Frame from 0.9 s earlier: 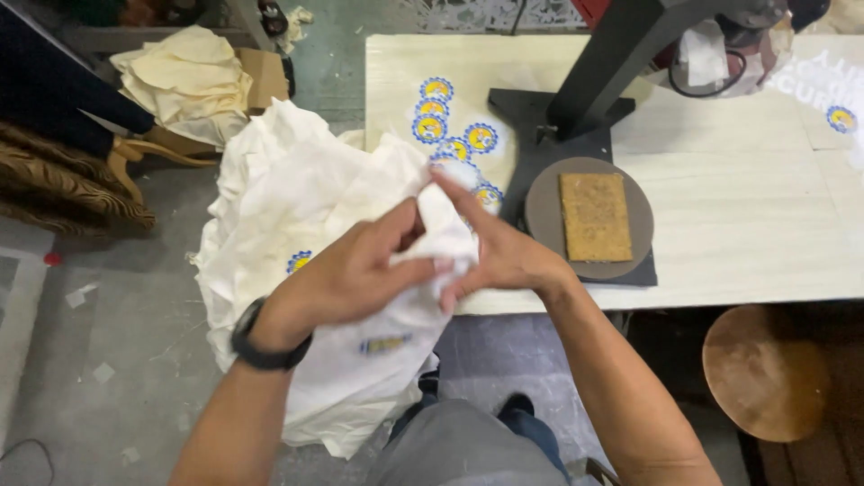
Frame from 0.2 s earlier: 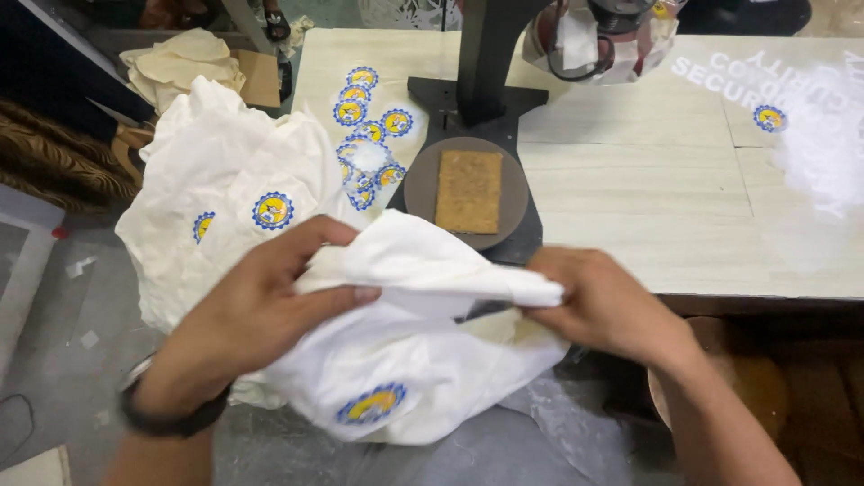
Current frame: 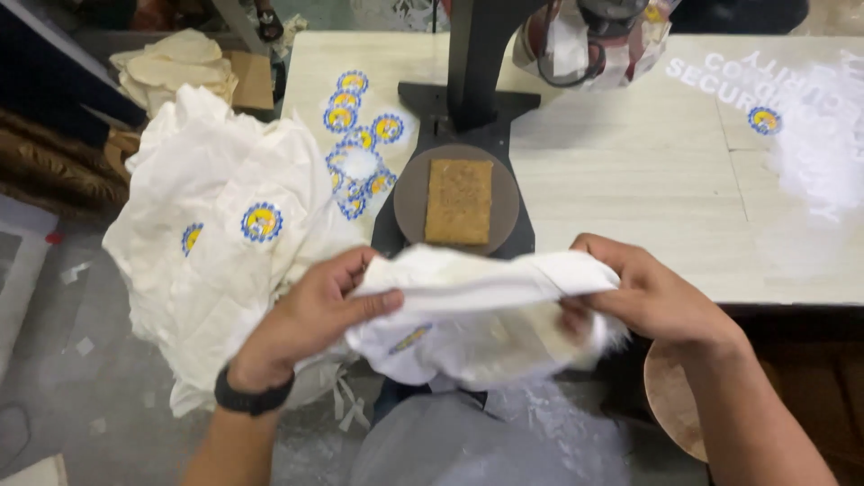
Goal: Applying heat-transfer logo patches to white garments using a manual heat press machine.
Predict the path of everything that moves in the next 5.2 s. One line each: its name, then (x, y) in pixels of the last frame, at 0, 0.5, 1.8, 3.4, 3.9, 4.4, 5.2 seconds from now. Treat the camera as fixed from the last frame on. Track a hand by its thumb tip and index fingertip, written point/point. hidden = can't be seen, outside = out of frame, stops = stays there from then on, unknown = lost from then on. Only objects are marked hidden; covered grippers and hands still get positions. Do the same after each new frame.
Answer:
white shirt with logo pocket: (479, 311) (464, 160) (488, 155) (488, 147) (589, 181) stops
red heat press swing head with black lever handle: (591, 35) (591, 35) (591, 35) (591, 35) (591, 35) (571, 46) (506, 81)
left hand: (396, 294)/(391, 278) (427, 100)/(418, 113) (465, 179)/(473, 167) (500, 203)/(487, 161) (421, 97)/(429, 84) outside outside
right hand: (568, 285)/(570, 282) (530, 126)/(544, 87) (490, 170)/(476, 158) (569, 81)/(562, 67) unknown

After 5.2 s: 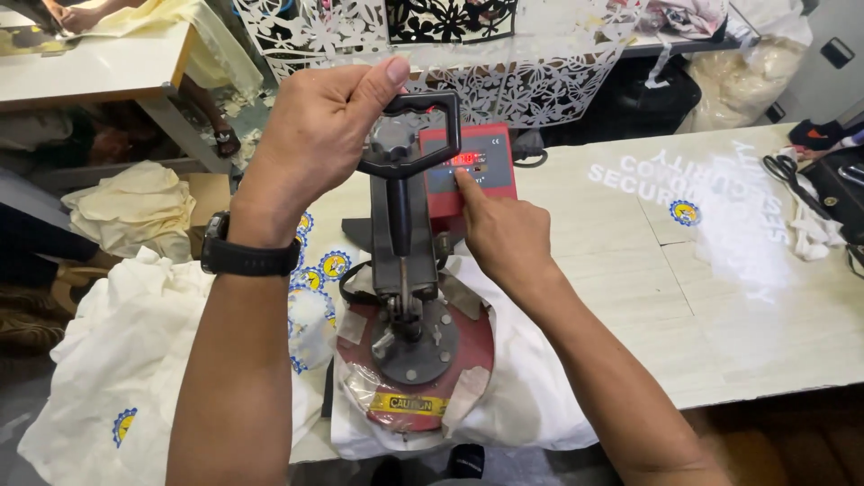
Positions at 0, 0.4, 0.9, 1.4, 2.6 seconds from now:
red heat press swing head with black lever handle: (412, 321) (411, 339) (404, 337) (394, 328) (401, 334)
left hand: (402, 64)/(339, 121) (410, 79)/(367, 120) (401, 84)/(388, 92) (404, 81)/(379, 101) (418, 108)/(401, 98)
right hand: (482, 210)/(460, 171) (481, 230)/(460, 174) (487, 215)/(467, 173) (477, 232)/(457, 174) (488, 220)/(469, 176)

